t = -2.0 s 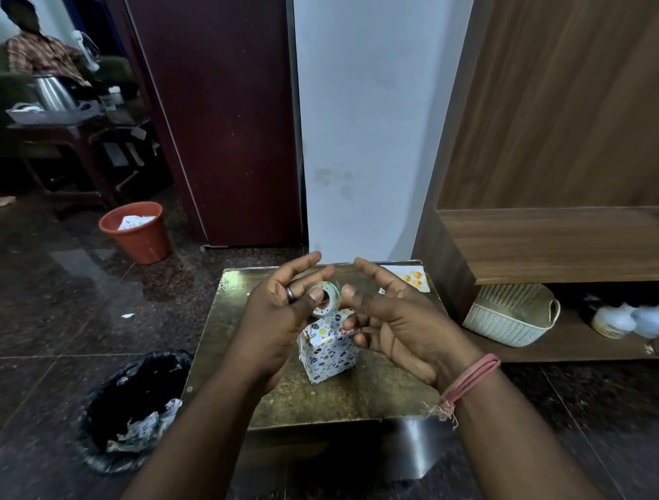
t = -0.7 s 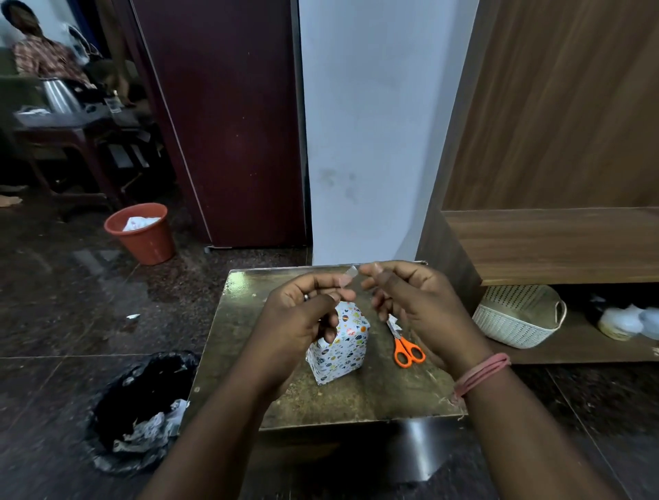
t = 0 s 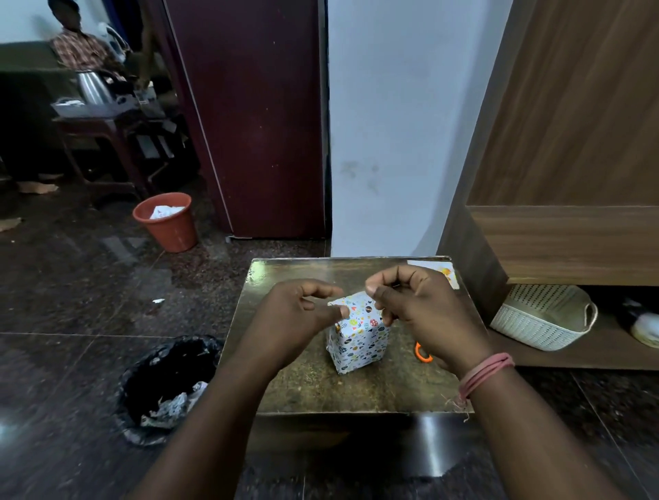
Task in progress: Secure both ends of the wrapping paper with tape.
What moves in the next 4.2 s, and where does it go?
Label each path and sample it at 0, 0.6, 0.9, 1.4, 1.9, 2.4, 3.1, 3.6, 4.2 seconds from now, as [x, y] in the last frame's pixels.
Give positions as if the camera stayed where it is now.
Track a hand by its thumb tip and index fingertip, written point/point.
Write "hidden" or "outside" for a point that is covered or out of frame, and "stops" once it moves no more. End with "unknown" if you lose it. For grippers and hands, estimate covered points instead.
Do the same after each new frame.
box wrapped in patterned paper: [356, 333] [353, 341] [352, 342] [351, 341] [351, 339] [353, 334] [363, 314] [375, 326] [352, 310]
small piece of clear tape: [369, 294] [344, 306] [342, 308] [344, 303] hidden hidden hidden hidden hidden
left hand: [349, 308]/[343, 290] [346, 320]/[341, 303] [344, 321]/[338, 303] [345, 321]/[331, 300] [344, 320]/[327, 285] [344, 321]/[335, 289] [374, 328]/[367, 287] [363, 318]/[339, 274] [342, 301]/[337, 292]
right hand: [370, 287]/[370, 288] [347, 299]/[346, 306] [344, 302]/[343, 307] [340, 307]/[336, 300] [343, 302]/[347, 299] [356, 280]/[360, 282] [379, 320]/[377, 311] [377, 294]/[381, 306] [385, 324]/[372, 294]

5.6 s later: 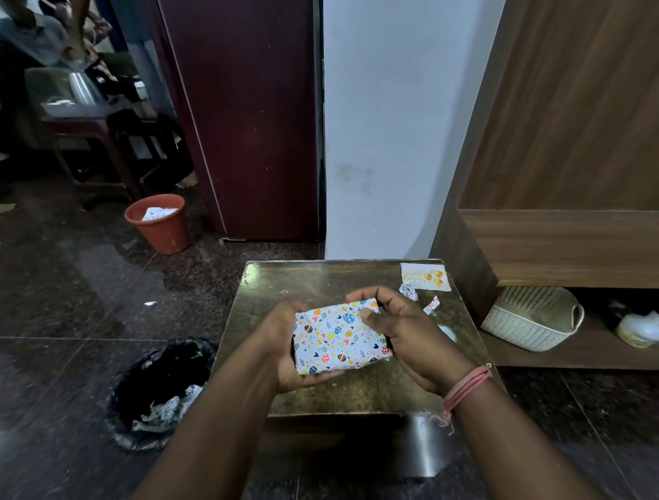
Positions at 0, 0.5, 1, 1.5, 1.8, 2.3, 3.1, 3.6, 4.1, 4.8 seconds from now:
box wrapped in patterned paper: [341, 336] [346, 320] [348, 314] [346, 340] [347, 346] [355, 345] stops
roll of clear tape with green core: [447, 334] [447, 334] [447, 334] [447, 334] [447, 334] [439, 335] [373, 295] [356, 311] [353, 317] [348, 309]
left hand: [307, 313]/[330, 330] [342, 292]/[340, 301] [345, 347]/[326, 274] [345, 324]/[334, 325] [338, 319]/[339, 318] [337, 316]/[346, 307] [375, 306]/[368, 272] [354, 303]/[362, 280] [351, 316]/[370, 294] [351, 311]/[370, 286]
right hand: [361, 312]/[347, 300] [359, 350]/[361, 271] [366, 346]/[375, 264] [359, 321]/[361, 318] [365, 320]/[372, 329] [444, 342]/[440, 334] [376, 311]/[375, 305] [371, 300]/[363, 291] [376, 292]/[373, 290] [420, 341]/[424, 334]

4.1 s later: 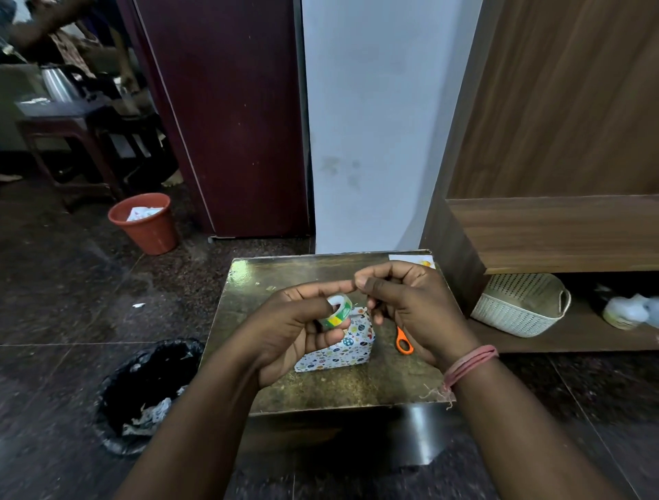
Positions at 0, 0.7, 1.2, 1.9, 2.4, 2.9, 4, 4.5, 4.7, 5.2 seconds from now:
roll of clear tape with green core: [335, 311] [329, 303] [317, 294] [314, 291] [315, 291] [322, 296] [339, 306] [345, 319] [342, 317] [337, 307]
orange-handled scissors: [403, 338] [402, 327] [382, 312] [365, 313] [360, 316] [360, 307] [399, 338] [401, 345] stops
small piece of clear tape: hidden hidden hidden hidden hidden [351, 276] [348, 266] [348, 273] [348, 274] [342, 265]
left hand: [336, 310]/[355, 287] [336, 305]/[354, 279] [323, 294]/[344, 272] [323, 292]/[345, 274] [322, 293]/[345, 276] [329, 300]/[349, 287] [345, 308]/[350, 272] [350, 324]/[350, 277] [347, 318]/[350, 278] [336, 305]/[342, 267]
right hand: [360, 285]/[357, 283] [408, 333]/[412, 325] [387, 331]/[398, 337] [374, 329]/[369, 347] [370, 331]/[358, 351] [365, 329]/[358, 342] [402, 343]/[408, 337] [356, 303]/[344, 300] [357, 298]/[356, 299] [351, 296]/[349, 286]

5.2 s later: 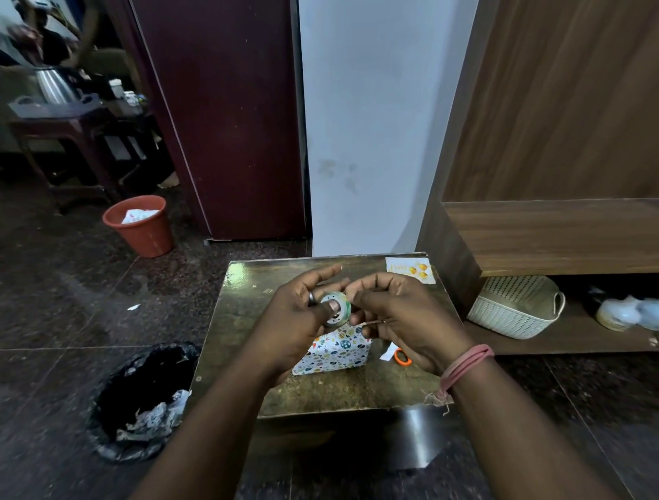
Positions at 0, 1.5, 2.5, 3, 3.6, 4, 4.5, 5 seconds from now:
roll of clear tape with green core: [335, 309] hidden hidden hidden hidden [428, 327] stops
small piece of clear tape: [339, 267] [342, 272] [352, 282] [352, 298] [343, 316] [338, 317] [345, 309] [339, 316]
left hand: [333, 307]/[339, 269] [331, 299]/[340, 280] [336, 307]/[347, 289] [300, 295]/[308, 279] [346, 350]/[339, 313] [344, 347]/[333, 314] [346, 347]/[332, 317] [345, 348]/[332, 319]
right hand: [348, 299]/[347, 289] [387, 342]/[389, 333] [358, 279]/[353, 280] [354, 292]/[352, 297] [357, 317]/[350, 319] [354, 318]/[346, 316] [362, 311]/[351, 314] [353, 316]/[345, 307]

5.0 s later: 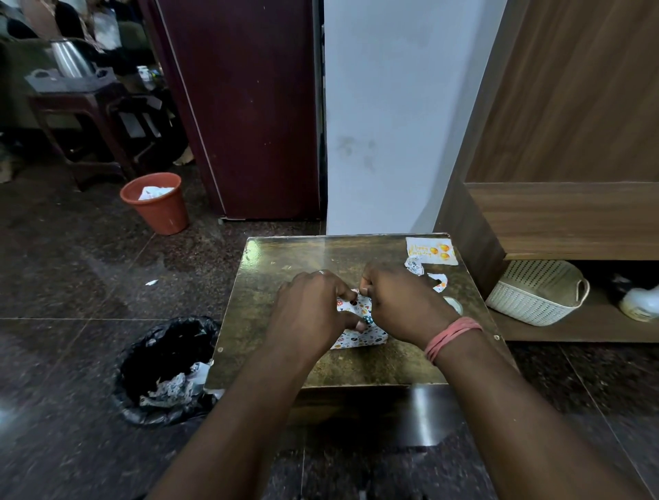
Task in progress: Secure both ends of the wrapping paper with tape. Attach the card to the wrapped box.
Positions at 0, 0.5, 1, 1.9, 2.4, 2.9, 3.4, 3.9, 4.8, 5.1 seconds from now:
box wrapped in patterned paper: [353, 320] [355, 321] [356, 319] [348, 274] [353, 265] [357, 300] [358, 311] [360, 309] [360, 312] [360, 319]
white Happy Birthday card: [430, 250] [430, 250] [430, 250] [430, 250] [430, 250] [430, 250] [426, 247] [422, 247] [377, 258] [358, 298]
left hand: [367, 325]/[354, 296] [365, 324]/[352, 298] [359, 286]/[345, 277] [312, 287]/[328, 271] [316, 293]/[317, 250] [334, 280]/[331, 298] [334, 277]/[314, 275] [343, 275]/[322, 264] [320, 302]/[335, 282] [335, 313]/[346, 260]
right hand: [375, 293]/[367, 284] [367, 288]/[356, 277] [378, 266]/[374, 269] [377, 287]/[390, 247] [381, 285]/[382, 257] [380, 275]/[385, 273] [430, 246]/[433, 249] [415, 260]/[430, 237] [392, 245]/[377, 238] [370, 276]/[359, 272]

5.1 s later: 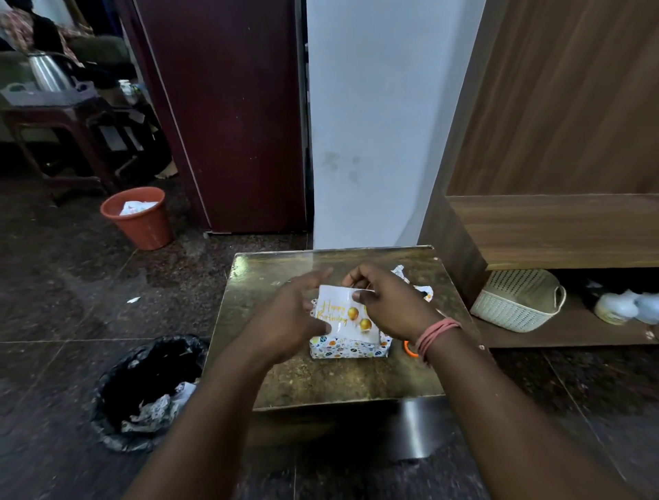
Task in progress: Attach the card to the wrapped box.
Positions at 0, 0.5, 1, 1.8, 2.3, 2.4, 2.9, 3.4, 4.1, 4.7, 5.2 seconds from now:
box wrapped in patterned paper: [349, 334] [349, 331] [347, 333] [348, 334] [352, 333] [353, 334] [360, 335] [372, 333] stops
roll of clear tape with green core: [436, 319] [436, 319] [436, 319] [436, 319] [436, 319] [436, 319] [441, 325] [400, 303] [374, 306] [355, 294] [349, 293]
white Happy Birthday card: [347, 313] [348, 313] [348, 318] [349, 319] [351, 317] [352, 317] [356, 318] [359, 317] stops
left hand: [325, 329]/[334, 276] [329, 342]/[327, 290] [323, 341]/[322, 287] [332, 349]/[323, 293] [336, 354]/[324, 282] [341, 352]/[328, 280] [355, 317]/[350, 272] [383, 303]/[395, 282] [365, 305]/[374, 292] [350, 291]/[371, 267] [349, 290]/[371, 273]
right hand: [358, 291]/[347, 288] [348, 306]/[347, 286] [353, 341]/[353, 297] [357, 342]/[355, 286] [422, 301]/[414, 285] [444, 311]/[435, 307] [449, 334]/[445, 327] [403, 324]/[399, 310] [380, 280]/[383, 285] [375, 262]/[374, 268] [374, 265]/[372, 268]

